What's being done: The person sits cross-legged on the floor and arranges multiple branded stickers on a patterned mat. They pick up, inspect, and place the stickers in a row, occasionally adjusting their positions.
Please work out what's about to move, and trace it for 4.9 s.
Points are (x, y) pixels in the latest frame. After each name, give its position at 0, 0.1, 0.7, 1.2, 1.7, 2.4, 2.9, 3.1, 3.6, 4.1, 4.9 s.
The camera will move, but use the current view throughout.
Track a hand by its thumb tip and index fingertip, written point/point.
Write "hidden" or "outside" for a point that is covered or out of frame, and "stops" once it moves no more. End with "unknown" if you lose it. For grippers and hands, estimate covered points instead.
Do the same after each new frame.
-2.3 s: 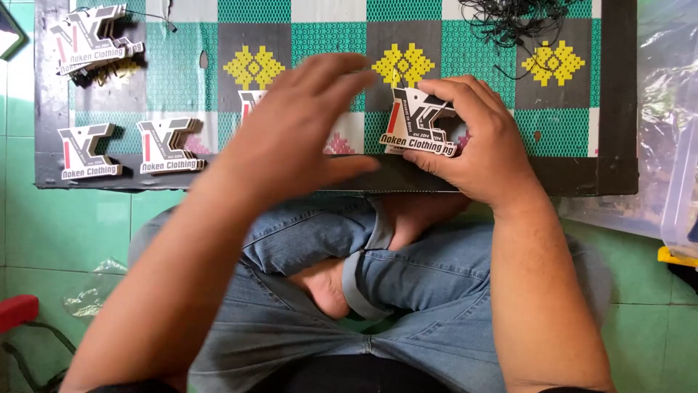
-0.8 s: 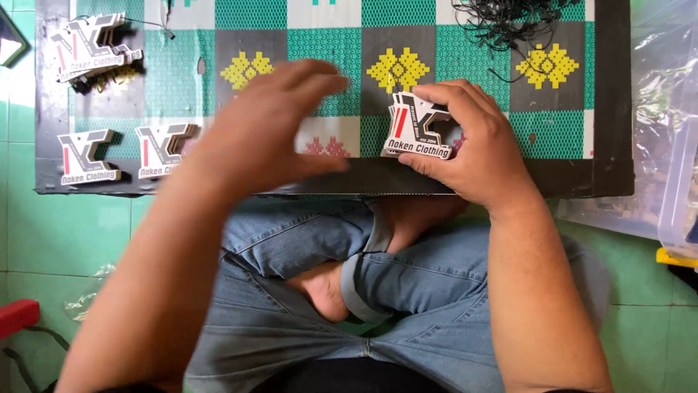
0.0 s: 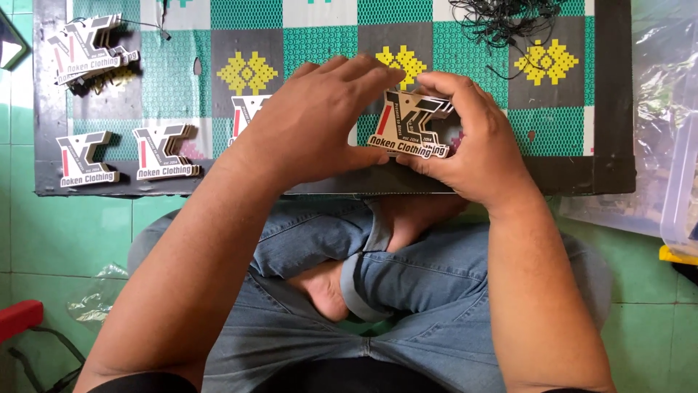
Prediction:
Noken Clothing sticker: (401, 124) (402, 126) (254, 121) (258, 122) (258, 122) (258, 122) hidden hidden hidden hidden hidden
Noken Clothing sticker: hidden hidden (412, 126) (412, 126) (407, 132) (337, 121) (250, 117) (260, 122) (260, 122) (260, 122) hidden
Noken Clothing sticker: hidden hidden hidden hidden hidden (406, 132) (406, 132) (406, 132) (409, 132) (332, 123) (262, 121)
left hand: (387, 157)/(401, 71) (383, 159)/(395, 84) (241, 158)/(240, 89) (293, 167)/(290, 84) (380, 165)/(393, 93) (314, 154)/(315, 91) (225, 152)/(223, 86) (258, 163)/(248, 69) (382, 163)/(393, 94) (308, 153)/(307, 91) (310, 166)/(308, 88)
right hand: (400, 156)/(421, 79) (401, 158)/(421, 81) (399, 157)/(416, 90) (401, 158)/(418, 91) (397, 164)/(410, 93) (394, 167)/(407, 94) (395, 166)/(407, 94) (396, 167)/(409, 92) stops

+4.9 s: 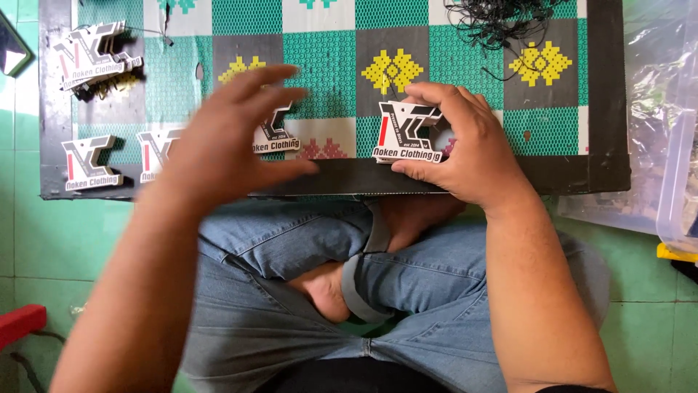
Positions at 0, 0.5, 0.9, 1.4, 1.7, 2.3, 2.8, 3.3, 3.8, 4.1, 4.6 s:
Noken Clothing sticker: (406, 133) (399, 132) (302, 122) (253, 120) (252, 117) (249, 112) (249, 112) hidden hidden hidden hidden
Noken Clothing sticker: hidden hidden (410, 133) (410, 133) (410, 133) (413, 133) (390, 131) (256, 116) stops
left hand: (311, 167)/(309, 91) (375, 164)/(383, 93) (280, 155)/(282, 92) (237, 155)/(223, 81) (340, 168)/(339, 87) (387, 161)/(387, 103) (363, 162)/(377, 95) (234, 154)/(224, 89) (229, 154)/(222, 90) (291, 168)/(281, 87) (380, 160)/(384, 95)

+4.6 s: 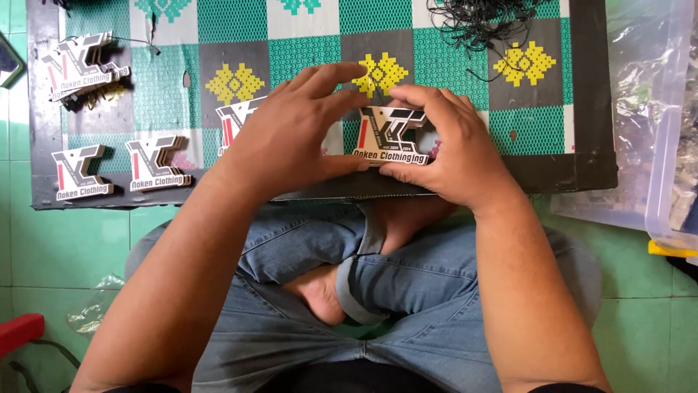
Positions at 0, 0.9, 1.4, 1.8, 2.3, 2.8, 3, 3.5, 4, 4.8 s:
stack of Noken Clothing stickers: (233, 123) (233, 123) (233, 123) (233, 123) (233, 123) (239, 134) (236, 137) (251, 168) (231, 173) (225, 173)
Noken Clothing sticker: (386, 136) (244, 126) (244, 126) hidden hidden hidden hidden hidden hidden hidden
Noken Clothing sticker: hidden (394, 136) (395, 136) (345, 131) (246, 127) hidden hidden hidden hidden hidden
left hand: (365, 164)/(367, 99) (253, 168)/(230, 79) (379, 166)/(384, 98) (328, 160)/(326, 106) (238, 163)/(220, 84) (255, 168)/(244, 96) (254, 164)/(243, 102) (281, 173)/(273, 132) (267, 176)/(232, 120) (261, 176)/(239, 124)
right hand: (382, 169)/(393, 94) (382, 172)/(393, 95) (382, 167)/(393, 94) (382, 172)/(392, 96) (381, 171)/(392, 94) (388, 163)/(388, 95) (369, 172)/(391, 88) (283, 167)/(271, 126) (273, 166)/(260, 142) (232, 158)/(234, 144)

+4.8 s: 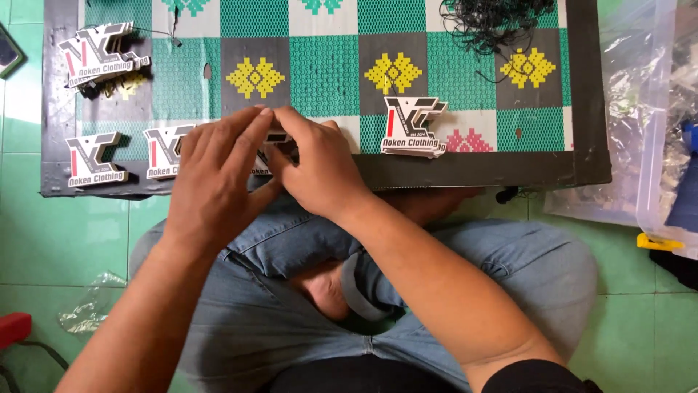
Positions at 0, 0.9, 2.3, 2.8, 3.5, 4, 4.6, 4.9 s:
stack of Noken Clothing stickers: (269, 153) (252, 161) (283, 149) stops
Noken Clothing sticker: (412, 127) (412, 127) (444, 134) (447, 136) (445, 138) (354, 139) (361, 143) (361, 143)
left hand: (283, 166)/(271, 113) (259, 184)/(256, 122) (425, 171)/(429, 105) (466, 172)/(426, 102) (422, 173)/(426, 111) (331, 177)/(327, 110) (338, 185)/(324, 94) (407, 180)/(415, 102)
right hand: (262, 146)/(264, 131) (265, 154)/(267, 113) (426, 164)/(437, 87) (422, 171)/(436, 92) (435, 166)/(447, 92) (425, 173)/(443, 95) (427, 172)/(445, 96) (427, 167)/(446, 94)

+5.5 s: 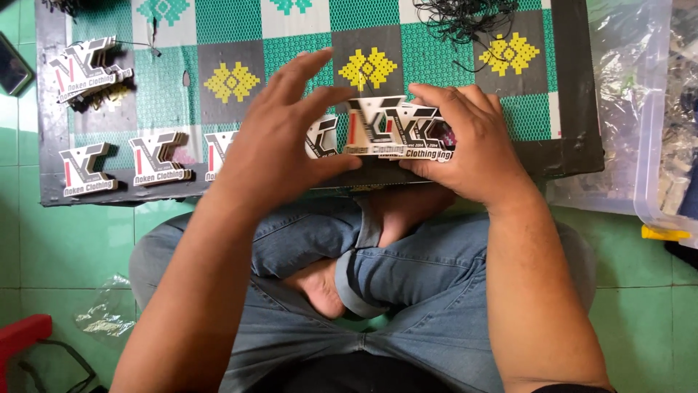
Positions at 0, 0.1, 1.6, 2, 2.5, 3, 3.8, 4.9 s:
Noken Clothing sticker: (375, 128) (358, 131) hidden hidden hidden hidden hidden hidden
Noken Clothing sticker: (416, 134) (416, 134) (320, 148) hidden hidden hidden hidden hidden
Noken Clothing sticker: hidden hidden (410, 135) (410, 135) (394, 132) (311, 151) hidden hidden
Noken Clothing sticker: hidden hidden hidden hidden hidden (420, 133) (420, 133) (316, 150)
left hand: (356, 163)/(356, 96) (337, 168)/(329, 104) (306, 178)/(305, 127) (377, 170)/(375, 88) (378, 158)/(381, 99) (297, 182)/(293, 123) (411, 165)/(407, 95) (296, 190)/(286, 105)
right hand: (402, 164)/(412, 87) (400, 165)/(410, 91) (399, 166)/(409, 102) (401, 162)/(409, 99) (401, 164)/(412, 97) (401, 165)/(412, 96) (399, 163)/(416, 88) (404, 166)/(413, 89)

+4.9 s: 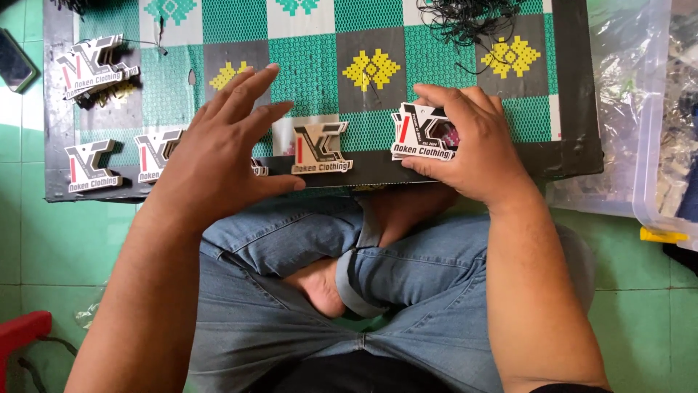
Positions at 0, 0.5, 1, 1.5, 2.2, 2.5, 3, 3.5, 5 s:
Noken Clothing sticker: (422, 134) (423, 133) (393, 129) (318, 144) hidden hidden hidden hidden hidden
Noken Clothing sticker: hidden hidden hidden (423, 133) (425, 134) (417, 132) (314, 142) (326, 145) hidden
Noken Clothing sticker: hidden hidden hidden hidden hidden hidden (423, 134) (423, 134) (318, 145)
left hand: (300, 188)/(293, 103) (403, 162)/(406, 92) (372, 160)/(374, 99) (301, 181)/(287, 114) (416, 164)/(410, 98) (398, 161)/(401, 100) (295, 176)/(286, 118) (355, 177)/(354, 102) (305, 182)/(284, 103)

